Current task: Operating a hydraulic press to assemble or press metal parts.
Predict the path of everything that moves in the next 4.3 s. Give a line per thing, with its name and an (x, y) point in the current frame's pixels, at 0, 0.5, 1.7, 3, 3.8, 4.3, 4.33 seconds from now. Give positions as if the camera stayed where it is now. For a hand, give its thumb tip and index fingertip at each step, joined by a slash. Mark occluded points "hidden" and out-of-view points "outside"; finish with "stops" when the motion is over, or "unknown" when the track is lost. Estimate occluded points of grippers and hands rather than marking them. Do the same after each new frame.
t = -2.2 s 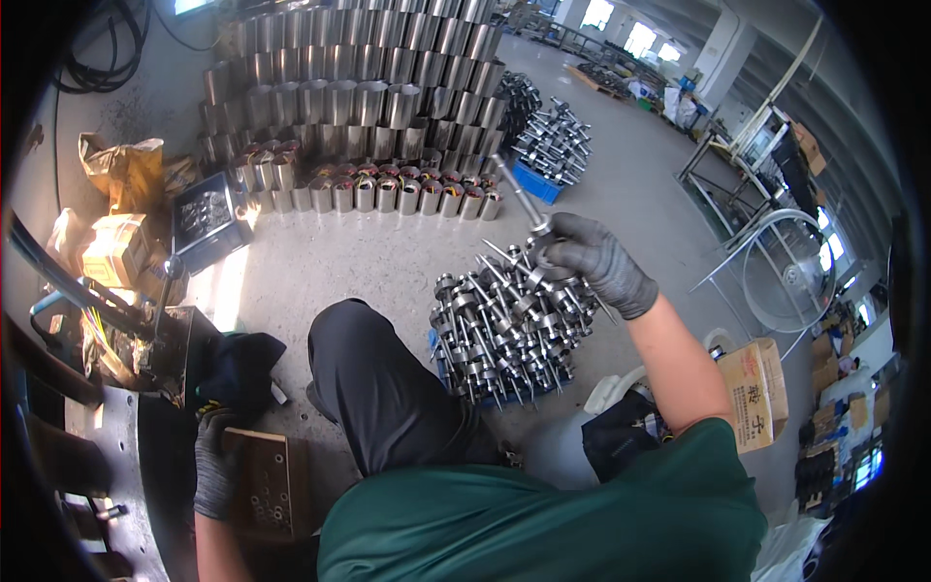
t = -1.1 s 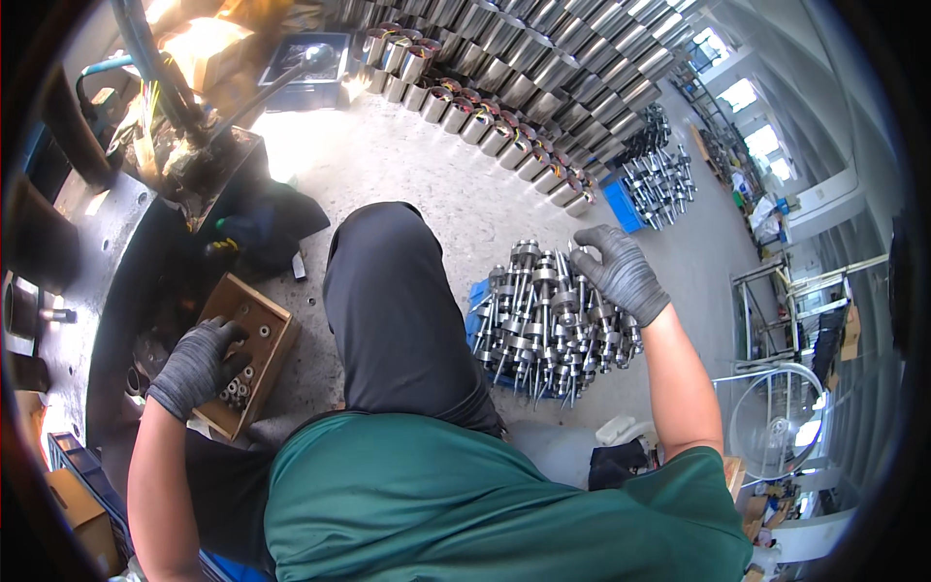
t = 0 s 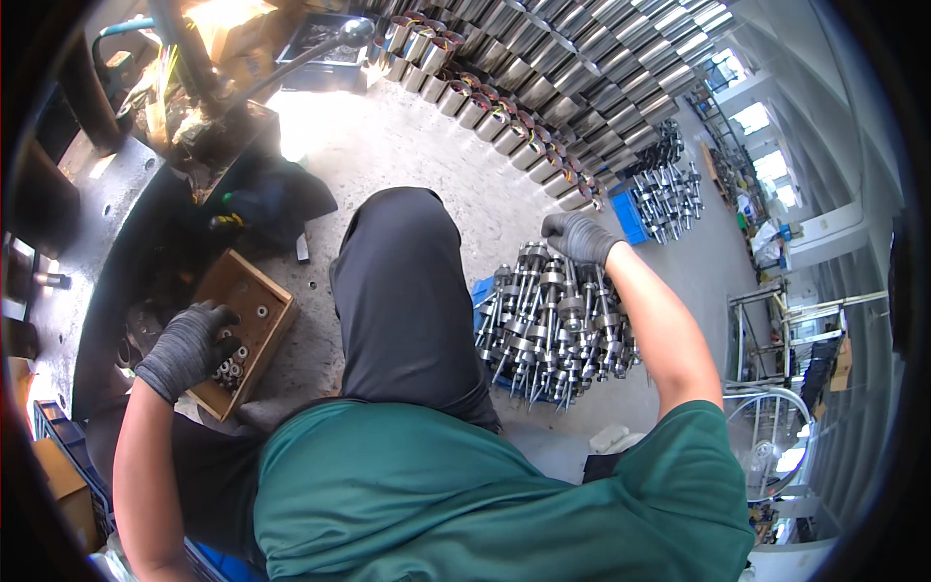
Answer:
right hand: (552, 242)/(547, 234) (366, 148)/(352, 143) (184, 245)/(175, 245) (302, 176)/(302, 171) (316, 145)/(318, 143) stops

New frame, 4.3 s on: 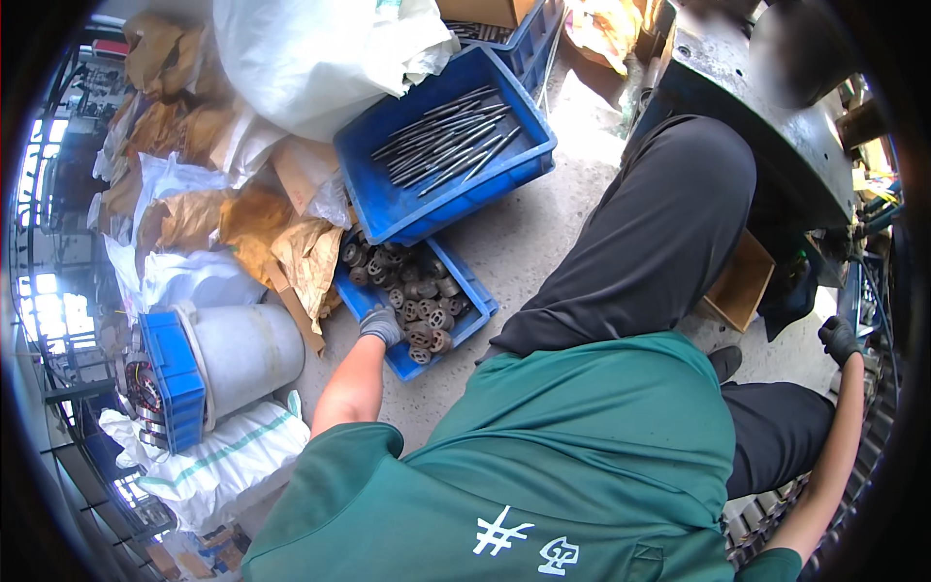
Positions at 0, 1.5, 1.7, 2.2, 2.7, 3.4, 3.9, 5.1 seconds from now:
round slotted metal rotor core: hidden hidden hidden hidden (430, 162) (804, 129) (805, 132) hidden
left hand: (403, 335)/(388, 311) (422, 291)/(417, 278) (422, 289)/(416, 273) (420, 285)/(411, 269) (443, 184)/(436, 172) (800, 97)/(793, 74) (816, 148)/(816, 117) unknown
right hand: (822, 334)/(822, 334) (813, 352)/(814, 352) (812, 358)/(814, 357) (809, 349)/(811, 348) (814, 307)/(817, 299) (776, 284)/(775, 275) (778, 268)/(775, 262) (796, 280)/(793, 278)

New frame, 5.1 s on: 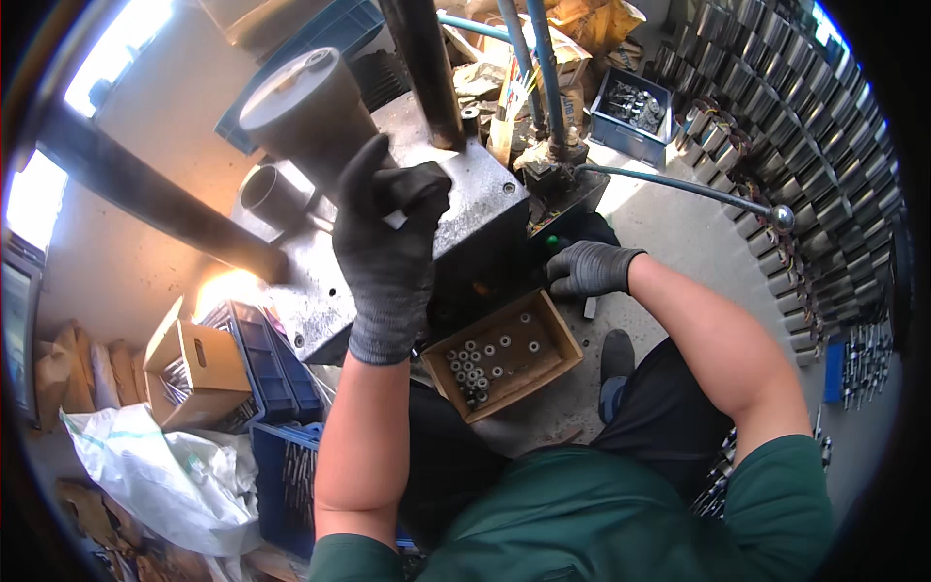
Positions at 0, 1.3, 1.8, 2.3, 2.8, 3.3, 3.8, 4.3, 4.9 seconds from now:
round slotted metal rotor core: (412, 189) (545, 205) (550, 225) (555, 247) (559, 268) (555, 267) (563, 271) (572, 276) (579, 283)
dark blue cloth rag: (586, 237) (599, 240) (574, 263) (551, 264) (578, 265) (580, 263) (563, 259) (581, 263) (571, 266)
left hand: (440, 185)/(380, 132) (549, 250)/(527, 185) (567, 255)/(549, 210) (580, 267)/(556, 210) (580, 282)/(534, 215) (562, 275)/(547, 252) (562, 275)/(549, 258) (586, 294)/(572, 267) (584, 287)/(566, 264)
right hand: (557, 290)/(558, 282) (667, 199)/(654, 193) (620, 239)/(599, 217) (560, 266)/(558, 234) (582, 269)/(570, 244) (607, 250)/(577, 222) (566, 261)/(560, 229) (595, 250)/(572, 240) (568, 281)/(568, 254)

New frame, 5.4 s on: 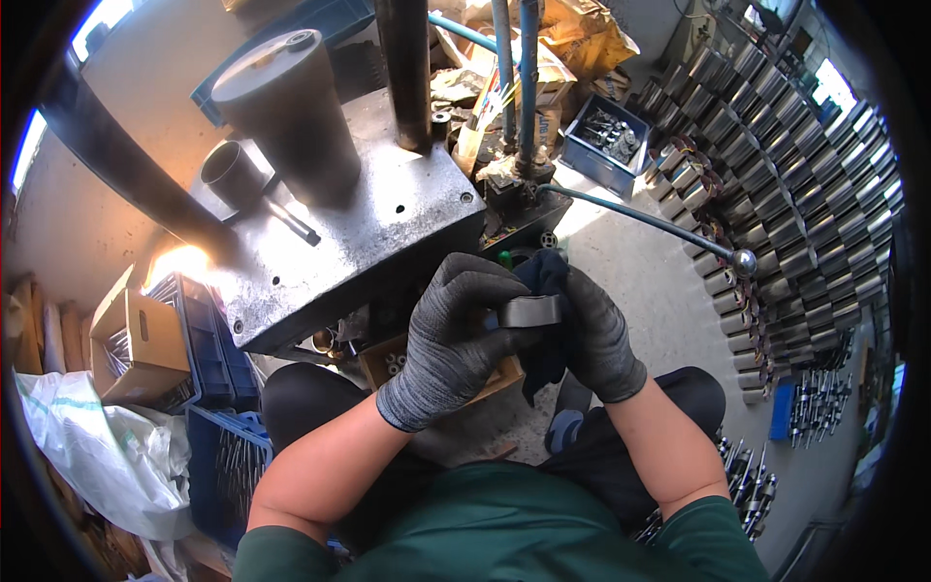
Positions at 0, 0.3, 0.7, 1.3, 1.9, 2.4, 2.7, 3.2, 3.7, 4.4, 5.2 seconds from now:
round slotted metal rotor core: (529, 311) (540, 326) (538, 328) (538, 348) (550, 320) (543, 321) (540, 323) (545, 315) (546, 308) (531, 289) (527, 295)
dark blue cloth rag: (547, 298) (549, 288) (556, 292) (569, 311) (557, 294) (554, 299) (547, 301) (552, 297) (563, 294) (579, 288) (553, 335)
left hand: (533, 336)/(523, 294) (543, 354)/(531, 304) (538, 363)/(523, 286) (541, 392)/(542, 314) (526, 350)/(523, 290) (515, 325)/(518, 281) (515, 325)/(517, 282) (529, 330)/(527, 291) (532, 337)/(544, 304) (527, 311)/(520, 279) (515, 299)/(522, 281)
right hand: (578, 275)/(532, 268) (579, 318)/(522, 279) (556, 362)/(539, 279) (529, 390)/(544, 296) (549, 338)/(549, 288) (540, 333)/(544, 294) (538, 334)/(540, 294) (545, 328)/(543, 283) (627, 263)/(551, 257) (603, 269)/(585, 242) (573, 295)/(549, 279)

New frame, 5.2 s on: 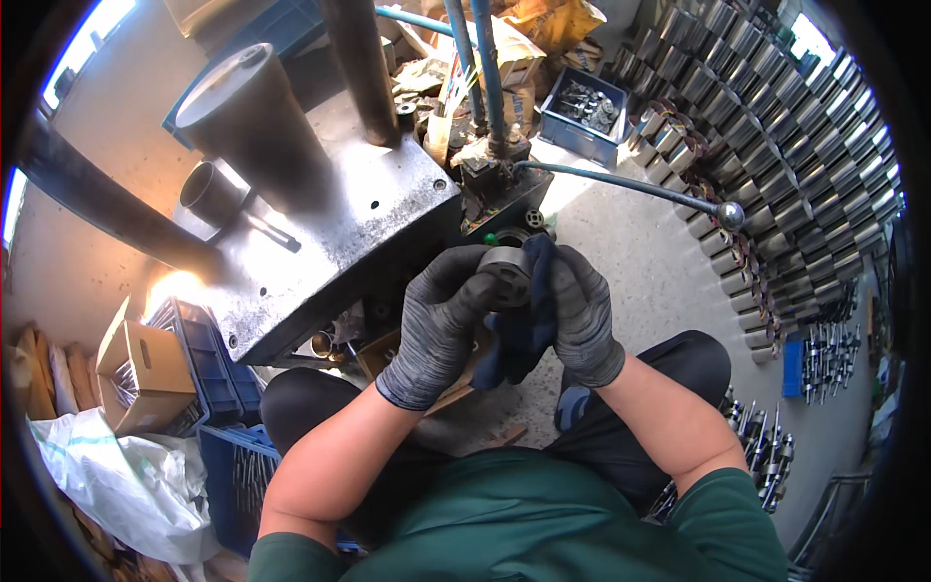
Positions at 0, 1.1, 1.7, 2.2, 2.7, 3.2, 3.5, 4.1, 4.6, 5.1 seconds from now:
round slotted metal rotor core: (505, 275) (509, 303) (462, 270) (499, 289) (518, 305) (526, 300) (521, 302) (519, 309) (553, 278) (575, 276)
dark blue cloth rag: (528, 313) (497, 259) (516, 256) stops
left hand: (490, 280)/(499, 261) (500, 294)/(511, 293) (457, 296)/(435, 267) (492, 325)/(469, 279) (492, 342)/(485, 308) (490, 329)/(496, 301) (481, 323)/(491, 301) (464, 306)/(458, 277) (377, 249)/(379, 227) (526, 355)/(533, 330)
right hand: (553, 269)/(527, 255) (506, 240)/(490, 224) (503, 228)/(494, 207) (507, 308)/(482, 253) (514, 344)/(503, 260) (516, 333)/(508, 255) (502, 336)/(504, 260) (506, 354)/(499, 274) (544, 337)/(559, 212) (558, 339)/(584, 228)

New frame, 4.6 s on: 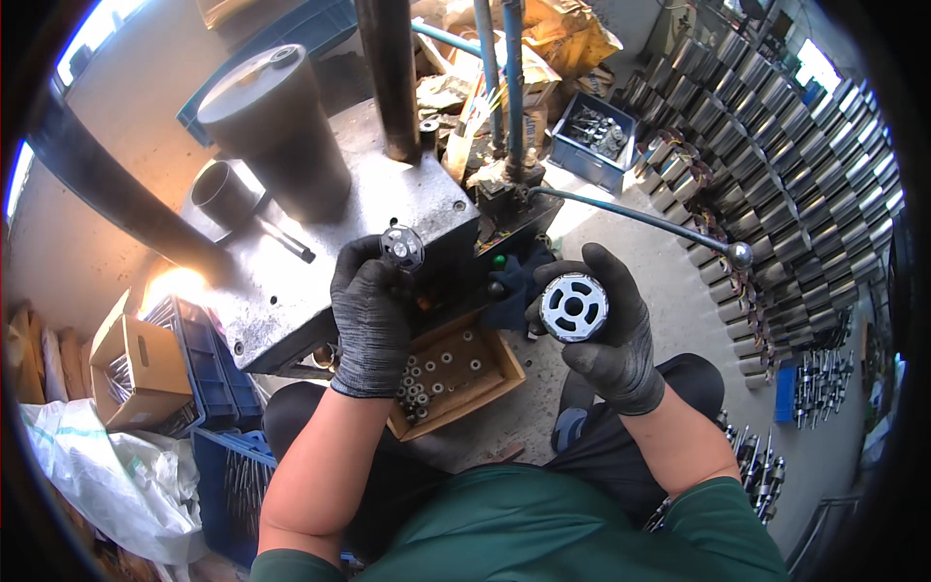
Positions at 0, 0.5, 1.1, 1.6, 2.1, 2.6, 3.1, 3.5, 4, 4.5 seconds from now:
round slotted metal rotor core: (573, 307) (595, 306) (554, 329) (546, 335) (486, 307) (347, 283) (264, 291) (266, 291) (216, 269) (228, 96)
left hand: (399, 267)/(401, 245) (534, 377)/(541, 353) (536, 378)/(539, 326) (536, 377)/(522, 337) (463, 313)/(477, 303) (340, 298)/(332, 279) (242, 302)/(223, 272) (271, 289)/(246, 263) (236, 271)/(192, 263) (223, 88)/(219, 81)
right hand: (565, 363)/(586, 245) (579, 366)/(609, 263) (529, 367)/(569, 294) (518, 365)/(559, 306) (556, 361)/(568, 308) (452, 365)/(439, 320) (456, 340)/(442, 297) (455, 367)/(437, 329) (445, 384)/(427, 344) (435, 389)/(420, 359)

